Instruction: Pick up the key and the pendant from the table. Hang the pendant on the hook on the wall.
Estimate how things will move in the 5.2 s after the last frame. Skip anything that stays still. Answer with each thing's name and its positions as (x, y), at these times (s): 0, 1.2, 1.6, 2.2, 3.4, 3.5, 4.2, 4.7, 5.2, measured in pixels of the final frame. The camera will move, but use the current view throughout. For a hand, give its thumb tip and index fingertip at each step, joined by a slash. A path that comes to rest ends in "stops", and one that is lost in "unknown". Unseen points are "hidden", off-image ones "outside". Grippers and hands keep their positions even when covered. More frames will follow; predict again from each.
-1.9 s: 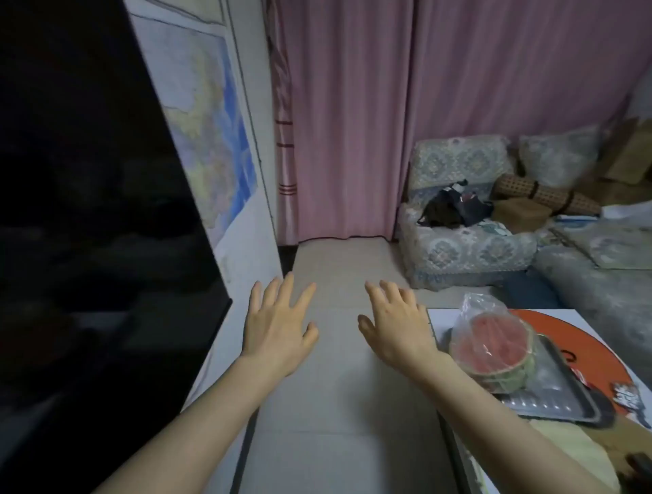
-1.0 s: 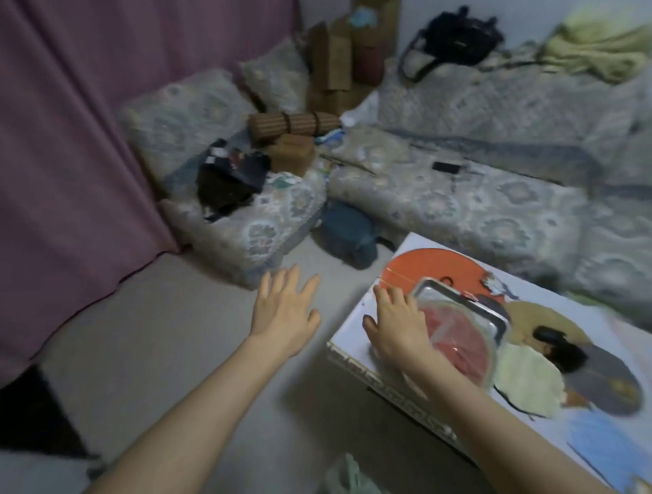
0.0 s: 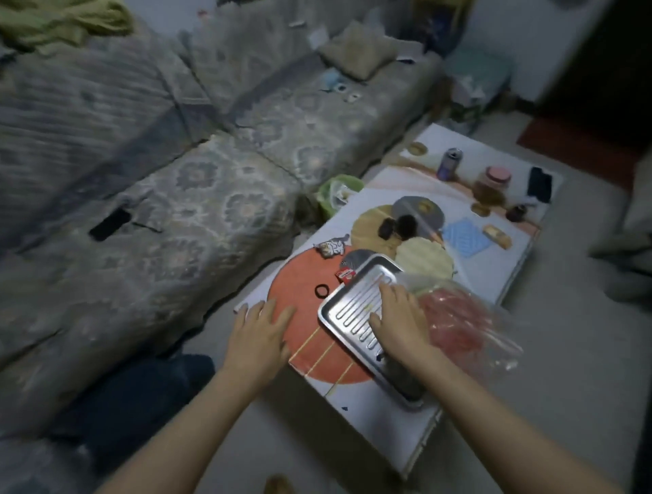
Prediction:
black car key with fur pom-pom: (397, 227) (397, 227) (397, 227) (397, 227) (346, 205) (343, 204) (346, 159) (329, 94) (305, 70)
cartoon pendant with white cord loop: (331, 247) (331, 247) (331, 247) (331, 247) (337, 247) (336, 249) (346, 208) (343, 105) (325, 55)
left hand: (288, 334)/(293, 300) (309, 208)/(329, 203) (320, 205)/(339, 206) (380, 216)/(400, 220) (346, 214)/(345, 211) (345, 212)/(342, 213) (339, 167)/(346, 175) (315, 95)/(330, 116) (282, 71)/(304, 93)
right hand: (373, 313)/(383, 280) (323, 239)/(346, 242) (323, 227)/(342, 234) (331, 238)/(351, 247) (339, 239)/(346, 248) (339, 244)/(343, 251) (346, 212)/(344, 206) (344, 108)/(347, 110) (325, 59)/(338, 60)

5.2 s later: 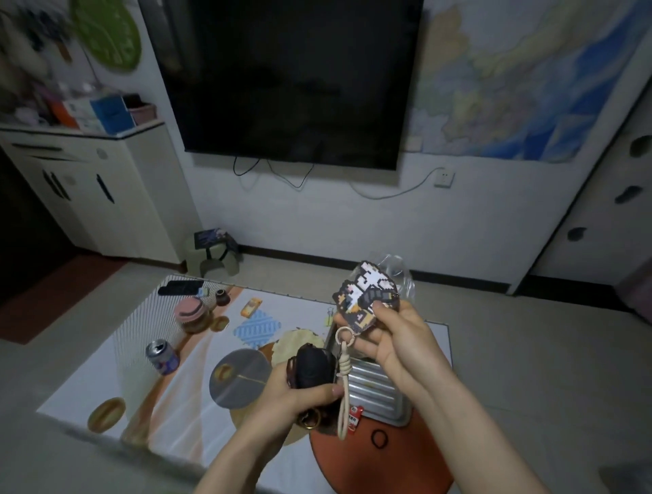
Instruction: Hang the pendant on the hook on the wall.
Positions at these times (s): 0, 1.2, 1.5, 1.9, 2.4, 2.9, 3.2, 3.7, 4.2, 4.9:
black car key with fur pom-pom: (315, 379) (560, 278) (586, 268) (616, 220) (558, 175) (481, 138) (429, 126) (331, 136) (242, 141) (109, 112)
cartoon pendant with white cord loop: (365, 299) (610, 248) (629, 239) (647, 210) (584, 170) (496, 145) (435, 133) (348, 133) (254, 130) (135, 114)
left hand: (350, 395)/(339, 377) (609, 288)/(565, 270) (621, 273)/(595, 259) (649, 220)/(612, 213) (573, 167)/(558, 174) (493, 136)/(481, 136) (439, 122)/(427, 123) (337, 130)/(328, 132) (246, 141)/(241, 134) (115, 110)/(107, 106)
right hand: (367, 300)/(361, 289) (615, 280)/(608, 248) (639, 269)/(647, 243) outside (588, 151)/(593, 143) (491, 121)/(494, 116) (429, 116)/(430, 113) (336, 112)/(331, 118) (236, 114)/(237, 114) (114, 96)/(113, 94)

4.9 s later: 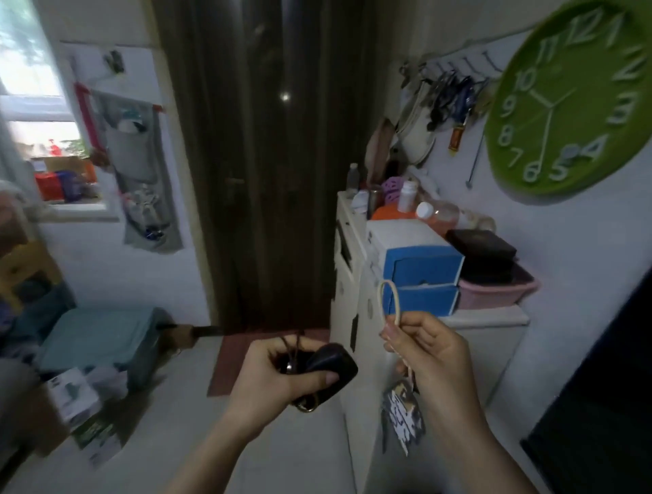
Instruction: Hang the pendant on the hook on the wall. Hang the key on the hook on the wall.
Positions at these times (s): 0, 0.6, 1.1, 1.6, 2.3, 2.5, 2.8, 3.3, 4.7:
black car key with fur pom-pom: (320, 372) (356, 149) (404, 118) (423, 98) (429, 98) (430, 98) (416, 97) (410, 108) (407, 120)
cartoon pendant with white cord loop: (403, 413) (378, 159) (395, 117) (415, 98) (433, 108) (437, 109) (410, 86) stops
left hand: (337, 381)/(332, 353) (359, 150)/(365, 139) (408, 119)/(409, 108) (428, 96)/(427, 85) (434, 95)/(434, 84) (435, 95)/(434, 85) (418, 93)/(422, 85) (405, 98)/(420, 98) (411, 104)/(408, 92)
right hand: (384, 326)/(383, 324) (401, 133)/(400, 134) (435, 96)/(434, 98) (461, 60)/(457, 67) (479, 89)/(472, 97) (481, 92)/(475, 105) (435, 102)/(448, 91) (416, 102)/(417, 102) (413, 128)/(423, 114)

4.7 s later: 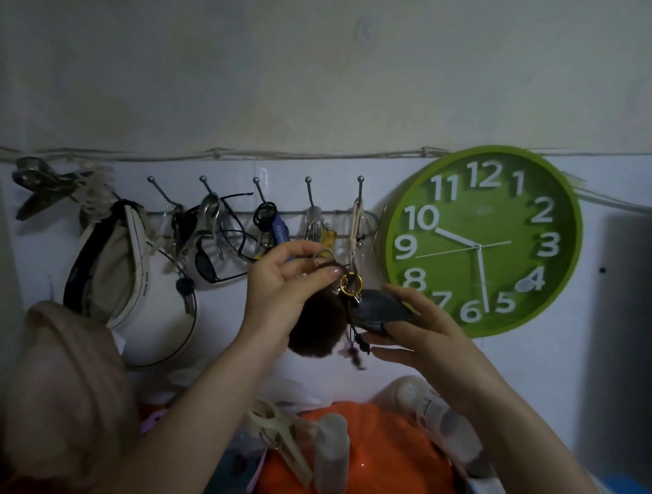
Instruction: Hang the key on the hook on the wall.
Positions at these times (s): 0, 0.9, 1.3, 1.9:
black car key with fur pom-pom: (346, 311) (338, 313) (331, 297) (316, 225)
left hand: (339, 273)/(328, 249) (343, 271)/(337, 240) (334, 252)/(332, 228) (317, 185)/(307, 172)
right hand: (382, 325)/(378, 288) (347, 265)/(347, 273) (339, 249)/(335, 258) (321, 183)/(316, 184)

